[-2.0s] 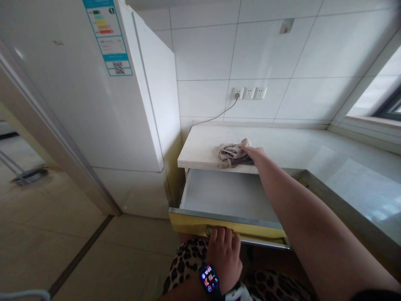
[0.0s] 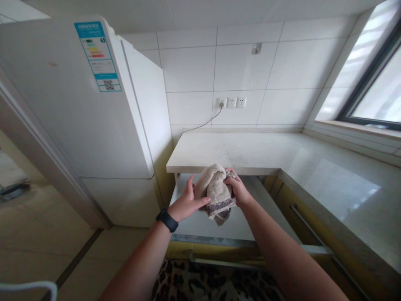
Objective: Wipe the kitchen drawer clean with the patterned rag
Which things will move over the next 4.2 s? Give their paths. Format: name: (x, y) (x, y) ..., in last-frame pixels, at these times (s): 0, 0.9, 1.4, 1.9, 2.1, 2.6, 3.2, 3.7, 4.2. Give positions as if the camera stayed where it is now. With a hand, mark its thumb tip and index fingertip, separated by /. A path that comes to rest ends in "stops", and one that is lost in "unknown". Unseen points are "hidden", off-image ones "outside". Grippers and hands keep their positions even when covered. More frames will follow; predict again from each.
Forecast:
beige and brown patterned rag: (217, 192) (197, 193) (189, 181) (199, 191) (192, 199) (205, 195) (196, 204) (187, 213) (178, 228)
left hand: (208, 199)/(195, 176) (195, 215)/(189, 198) (215, 250)/(203, 244) (216, 257)/(203, 250) (216, 257)/(203, 249) (216, 259)/(203, 249) (216, 259)/(203, 248) (223, 264)/(209, 252) (227, 266)/(224, 248)
right hand: (225, 182)/(226, 173) (193, 191)/(193, 180) (186, 184)/(186, 170) (198, 194)/(194, 183) (193, 204)/(187, 192) (205, 200)/(199, 187) (198, 210)/(191, 196) (192, 221)/(181, 206) (182, 231)/(172, 224)

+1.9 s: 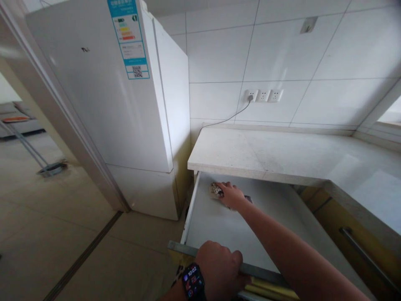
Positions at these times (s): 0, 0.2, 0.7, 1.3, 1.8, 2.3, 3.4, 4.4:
beige and brown patterned rag: (221, 193) (213, 201) (227, 198) (218, 207) (208, 216) (199, 231) (220, 210) (202, 227)
left hand: (251, 282)/(232, 267) (251, 282)/(232, 266) (251, 284)/(232, 265) (251, 284)/(232, 264) (260, 293)/(239, 270) (267, 297)/(258, 270) (271, 300)/(250, 274) (270, 300)/(252, 274)
right hand: (221, 197)/(216, 184) (215, 208)/(208, 193) (228, 205)/(222, 190) (220, 215)/(212, 198) (215, 227)/(203, 208) (204, 236)/(193, 226) (223, 221)/(216, 201) (210, 238)/(197, 222)

